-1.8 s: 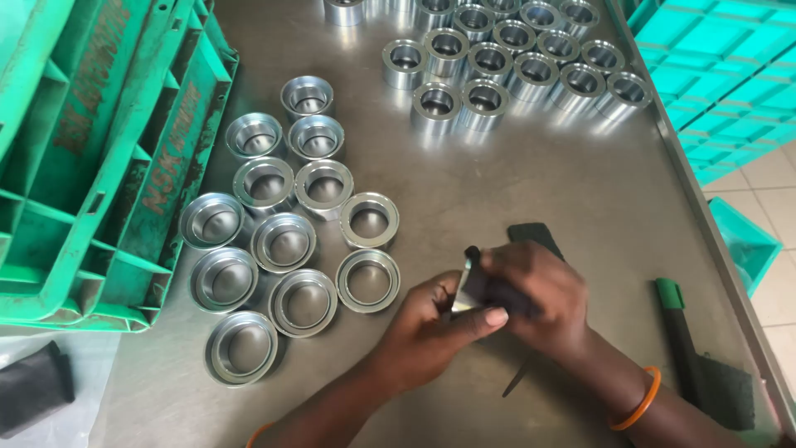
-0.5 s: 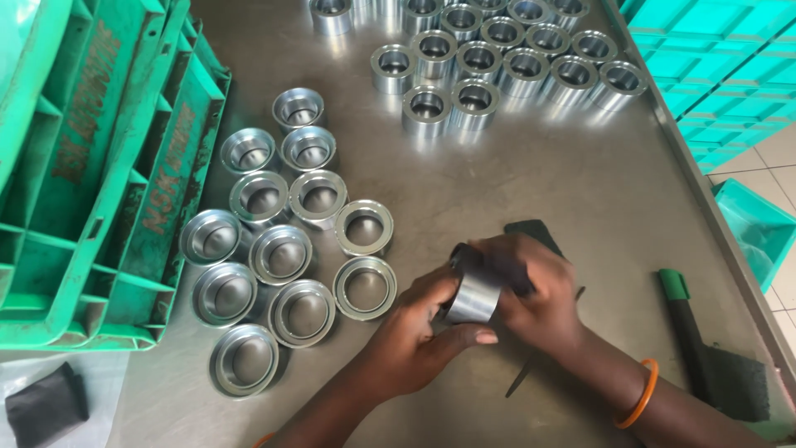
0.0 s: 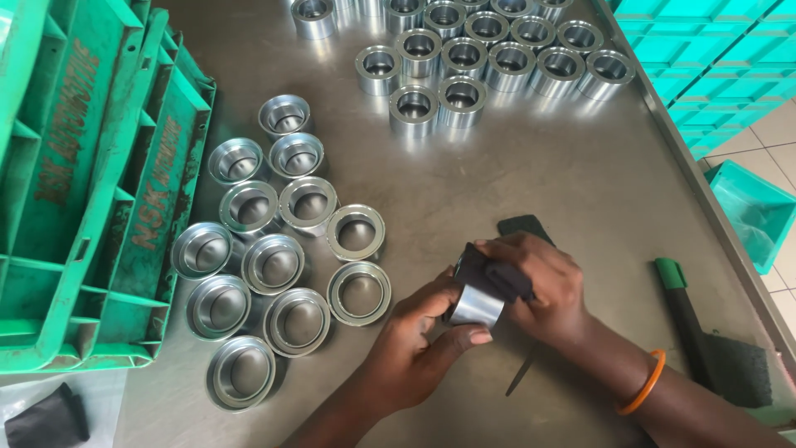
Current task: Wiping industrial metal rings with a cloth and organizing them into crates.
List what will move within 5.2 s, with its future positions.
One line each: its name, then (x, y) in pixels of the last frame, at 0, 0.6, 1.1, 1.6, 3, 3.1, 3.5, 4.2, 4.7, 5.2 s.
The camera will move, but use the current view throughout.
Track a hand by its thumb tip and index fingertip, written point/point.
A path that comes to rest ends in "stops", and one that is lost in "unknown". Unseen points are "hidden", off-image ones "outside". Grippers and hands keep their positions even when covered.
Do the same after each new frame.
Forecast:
shiny metal ring: (478, 302) (464, 309) (472, 313) (482, 303) (495, 304) (503, 297) (486, 282) (493, 329) (512, 343) (505, 336)
black cloth: (494, 273) (470, 289) (474, 306) (498, 273) (505, 271) (498, 254) (481, 289) (489, 387) stops
dark green scouring pad: (525, 230) (525, 230) (525, 230) (525, 230) (525, 230) (525, 230) (525, 230) (514, 249) hidden hidden
left hand: (487, 338)/(487, 310) (476, 321)/(479, 311) (492, 339)/(494, 318) (485, 339)/(488, 308) (489, 335)/(495, 303) (492, 344)/(494, 311) (480, 326)/(484, 296) (517, 367)/(502, 317) (529, 363)/(517, 350) (524, 363)/(514, 327)
right hand: (495, 269)/(488, 244) (470, 301)/(462, 255) (471, 309)/(465, 270) (490, 276)/(485, 243) (480, 279)/(489, 244) (482, 289)/(477, 256) (477, 279)/(457, 272) (508, 204)/(489, 218) (442, 318)/(414, 300) (456, 283)/(429, 276)

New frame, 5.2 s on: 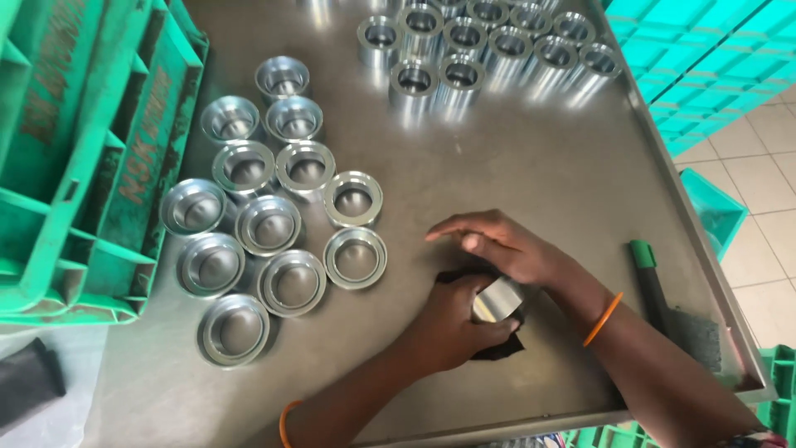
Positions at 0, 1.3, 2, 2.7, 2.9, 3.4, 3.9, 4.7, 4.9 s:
shiny metal ring: (498, 301) (495, 283) (474, 246) (469, 246) (483, 259) (445, 235) (447, 234) (450, 235) (488, 270)
dark green scouring pad: hidden (496, 221) (520, 214) (520, 214) (506, 212) (514, 219) (489, 268) (492, 263) (519, 212)
left hand: (515, 326)/(506, 294) (526, 322)/(508, 296) (487, 289)/(487, 262) (493, 282)/(488, 264) (503, 295)/(505, 279) (473, 277)/(455, 253) (450, 277)/(455, 248) (459, 291)/(461, 253) (500, 320)/(498, 286)
right hand: (460, 241)/(431, 236) (474, 224)/(473, 199) (464, 250)/(449, 222) (470, 253)/(448, 234) (499, 225)/(479, 196) (493, 217)/(509, 189) (459, 277)/(453, 251) (467, 267)/(476, 259) (512, 184)/(502, 214)

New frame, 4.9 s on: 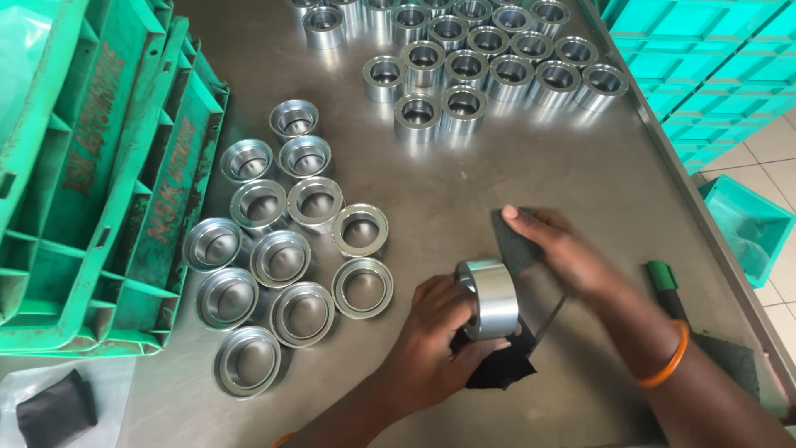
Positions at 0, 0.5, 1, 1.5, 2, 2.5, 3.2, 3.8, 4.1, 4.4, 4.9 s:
shiny metal ring: (489, 299) (474, 279) (483, 290) (484, 279) (486, 286) (483, 277) (469, 278) (487, 301) (494, 319) (489, 317) (506, 313)
dark green scouring pad: (517, 240) (524, 230) (524, 230) (524, 230) (524, 230) (524, 230) (524, 230) (511, 241) (499, 230) (495, 276) (477, 264)
left hand: (504, 348)/(499, 314) (477, 315)/(481, 284) (492, 329)/(489, 305) (495, 324)/(484, 297) (497, 326)/(489, 295) (491, 319)/(484, 283) (483, 313)/(482, 302) (500, 337)/(507, 313) (505, 339)/(509, 322) (518, 355)/(510, 321) (531, 334)/(518, 307)
right hand: (512, 213)/(506, 241) (465, 288)/(439, 259) (473, 288)/(465, 239) (475, 290)/(458, 270) (484, 273)/(469, 237) (482, 294)/(466, 287) (465, 287)/(452, 286) (510, 216)/(532, 183) (481, 245)/(489, 219) (486, 227)/(461, 277) (487, 224)/(436, 265)

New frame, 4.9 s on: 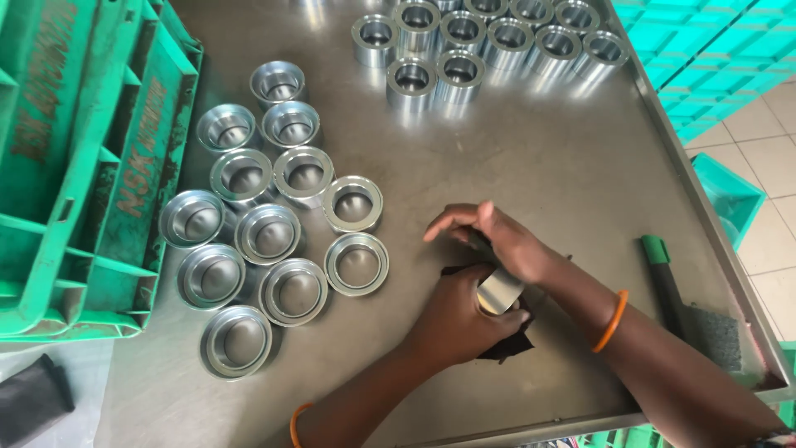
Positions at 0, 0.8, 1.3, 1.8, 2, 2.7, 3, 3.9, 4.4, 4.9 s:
shiny metal ring: (500, 292) (492, 296) (481, 273) (468, 245) (464, 255) (479, 252) (482, 255) (423, 247) (420, 275) (392, 251)
dark green scouring pad: (480, 243) hidden hidden (498, 222) (525, 244) stops
left hand: (526, 313)/(512, 286) (505, 316)/(506, 300) (505, 320)/(508, 282) (487, 289)/(476, 248) (488, 295)/(479, 258) (493, 295)/(483, 267) (493, 298)/(481, 265) (360, 216)/(416, 206) (408, 243)/(406, 197) (444, 278)/(399, 198)
right hand: (487, 201)/(430, 244) (466, 229)/(432, 214) (406, 326)/(380, 251) (504, 194)/(480, 175) (462, 272)/(434, 253) (472, 262)/(453, 234) (466, 264)/(451, 233) (445, 284)/(437, 229) (443, 394)/(403, 324) (483, 207)/(483, 173)

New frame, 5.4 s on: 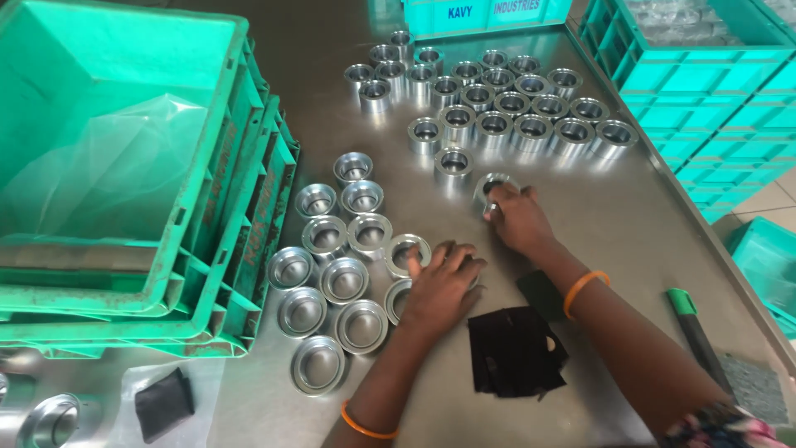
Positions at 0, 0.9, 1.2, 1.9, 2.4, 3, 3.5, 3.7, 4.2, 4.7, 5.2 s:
shiny metal ring: (437, 266) (438, 238) stops
shiny metal ring: (495, 193) (495, 230) (492, 226) (488, 228) (501, 297) (509, 286) (514, 281) (509, 290) (504, 301) (477, 224) (494, 232)
dark green scouring pad: (541, 294) (541, 294) (541, 294) (541, 294) (544, 295) (549, 297) (536, 299) (533, 294) (527, 279) (520, 264) (538, 253)
left hand: (480, 294)/(483, 265) (505, 308)/(497, 283) (509, 312)/(500, 288) (510, 314)/(502, 286) (533, 361)/(528, 340) (507, 351)/(510, 325) (529, 356)/(536, 324) (531, 350)/(521, 331) (524, 355)/(524, 332) (482, 297)/(481, 278) (505, 312)/(497, 289)
right hand: (489, 213)/(492, 198) (504, 277)/(485, 247) (497, 281)/(486, 249) (513, 289)/(484, 249) (496, 261)/(499, 257) (512, 246)/(497, 261) (502, 251)/(483, 271) (488, 265)/(470, 280) (468, 298)/(452, 288) (505, 245)/(492, 229) (492, 278)/(478, 259)

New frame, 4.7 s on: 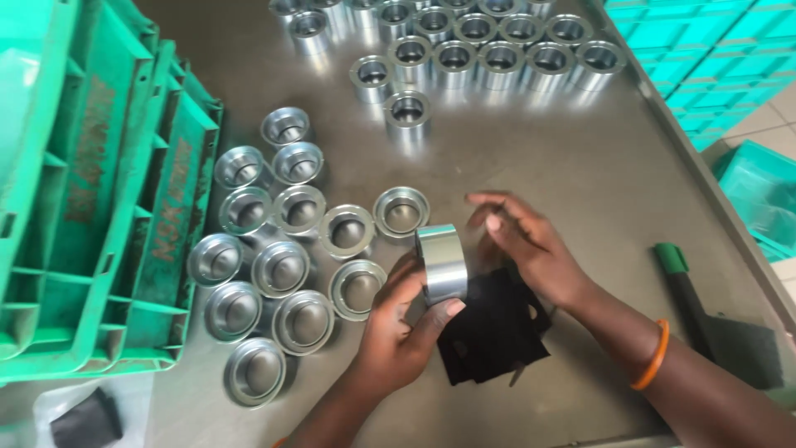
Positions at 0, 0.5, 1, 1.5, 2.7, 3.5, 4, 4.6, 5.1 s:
shiny metal ring: (442, 264) (476, 277) (469, 279) (463, 277) hidden (508, 333) (496, 322) (464, 282) (464, 275)
dark green scouring pad: (507, 255) (534, 246) stops
left hand: (459, 304)/(457, 278) (490, 321)/(479, 289) (485, 319)/(481, 290) (482, 319)/(468, 269) (536, 358)/(527, 328) (523, 349)/(517, 325) (522, 346)/(513, 323) (470, 331)/(470, 298) (472, 319)/(463, 290)
right hand: (488, 227)/(470, 205) (472, 267)/(453, 245) (470, 280)/(446, 251) (468, 308)/(476, 338) (417, 337)/(394, 303) (429, 322)/(405, 297) (464, 257)/(456, 232) (462, 280)/(440, 255) (461, 275)/(439, 243)

